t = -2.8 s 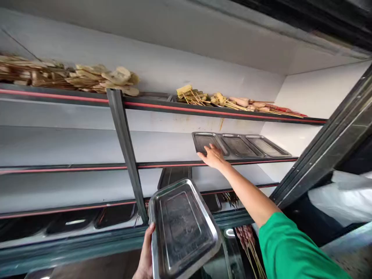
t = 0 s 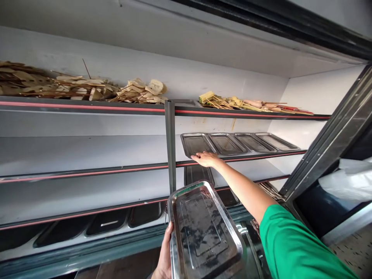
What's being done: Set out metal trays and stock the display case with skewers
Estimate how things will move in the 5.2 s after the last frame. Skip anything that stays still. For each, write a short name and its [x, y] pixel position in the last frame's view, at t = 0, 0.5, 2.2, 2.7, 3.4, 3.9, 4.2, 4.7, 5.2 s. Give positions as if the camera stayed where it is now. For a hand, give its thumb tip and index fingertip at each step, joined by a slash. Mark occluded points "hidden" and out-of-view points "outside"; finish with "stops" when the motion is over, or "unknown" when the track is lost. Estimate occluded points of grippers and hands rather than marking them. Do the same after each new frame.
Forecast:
stack of metal trays: [202, 231] [206, 259] [50, 265] outside outside outside outside outside outside
metal tray: hidden [202, 249] hidden [160, 151] stops
metal tray: hidden hidden hidden hidden [61, 273] [88, 173] [119, 153] stops
left hand: [177, 223]/[189, 220] [174, 246]/[192, 239] outside/[42, 260] [9, 275]/[49, 261] outside outside outside outside outside

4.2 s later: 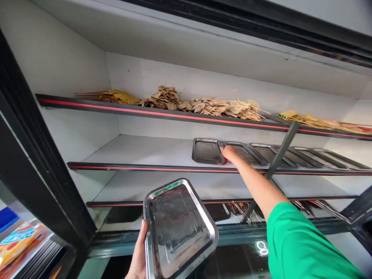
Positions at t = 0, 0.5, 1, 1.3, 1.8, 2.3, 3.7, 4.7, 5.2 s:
stack of metal trays: [178, 229] [179, 227] [187, 233] [190, 241] [187, 242] [178, 239] [150, 235] [159, 249] [147, 252]
metal tray: hidden hidden hidden hidden [187, 240] [180, 237] [174, 151] [178, 152] [178, 152]
metal tray: hidden hidden hidden hidden hidden hidden hidden [160, 247] [154, 243]
left hand: [153, 221]/[171, 215] [155, 220]/[171, 214] [160, 223]/[180, 216] [161, 226]/[183, 218] [153, 232]/[179, 226] [147, 232]/[169, 229] [120, 232]/[144, 221] [128, 241]/[151, 234] [115, 243]/[138, 231]

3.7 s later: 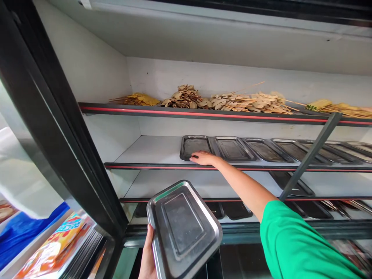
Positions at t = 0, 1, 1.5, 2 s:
stack of metal trays: [183, 229] [195, 243] [182, 245] [167, 240]
metal tray: hidden [196, 241] [191, 238] [163, 157]
left hand: [156, 226]/[176, 216] [165, 234]/[184, 229] [153, 235]/[171, 225] [133, 238]/[154, 223]
right hand: [189, 160]/[192, 159] [210, 209]/[220, 211] [203, 205]/[213, 205] [180, 152]/[184, 154]

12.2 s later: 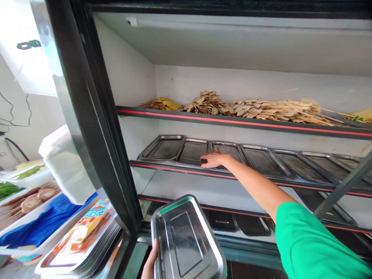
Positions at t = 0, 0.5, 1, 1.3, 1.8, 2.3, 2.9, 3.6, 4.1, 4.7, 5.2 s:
stack of metal trays: [186, 242] [182, 251] [178, 254] [198, 258] [195, 253] [173, 256] [178, 245] [196, 233] [193, 245] [188, 261] [216, 250]
metal tray: hidden hidden [179, 251] [197, 254] [196, 249] [173, 182] [166, 178] stops
metal tray: hidden hidden hidden hidden hidden hidden [180, 244] [198, 231] [206, 203] [195, 185] [194, 183]
left hand: [163, 239]/[175, 237] [160, 249]/[175, 245] [155, 245]/[174, 241] [167, 248]/[188, 243] [164, 254]/[179, 247] [145, 244]/[165, 241] [149, 233]/[170, 232] [169, 220]/[188, 220] unknown
right hand: [203, 166]/[203, 165] [171, 162]/[171, 157] outside outside/[215, 271] [214, 236]/[224, 242] [183, 180]/[187, 185] [191, 217]/[197, 219] [206, 209]/[217, 215] [211, 190]/[217, 194] [207, 176]/[209, 180] [233, 229]/[242, 239]

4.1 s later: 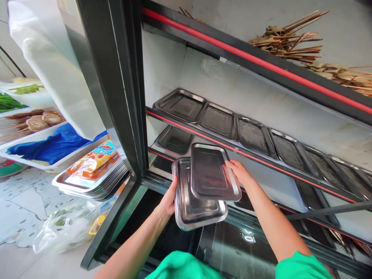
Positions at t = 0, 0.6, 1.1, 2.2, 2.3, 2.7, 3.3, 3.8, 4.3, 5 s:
stack of metal trays: [198, 204] [192, 215] [219, 213] [237, 232] [237, 235] [241, 236] [280, 227] [267, 237] [269, 243] outside
metal tray: [214, 172] [204, 152] stops
metal tray: hidden hidden [221, 212] [247, 171] [243, 167] [239, 166] [244, 165] stops
metal tray: hidden hidden hidden hidden hidden hidden [281, 227] [271, 179] [273, 177] hidden
metal tray: hidden hidden hidden hidden hidden hidden hidden [267, 235] [269, 242] outside
right hand: [224, 162]/[228, 167] [219, 147]/[219, 152] [238, 201]/[243, 211] [257, 169]/[261, 173] [252, 165]/[255, 168] [253, 163]/[253, 169] [297, 220]/[305, 232] [290, 179]/[287, 184] [287, 183]/[284, 189] outside

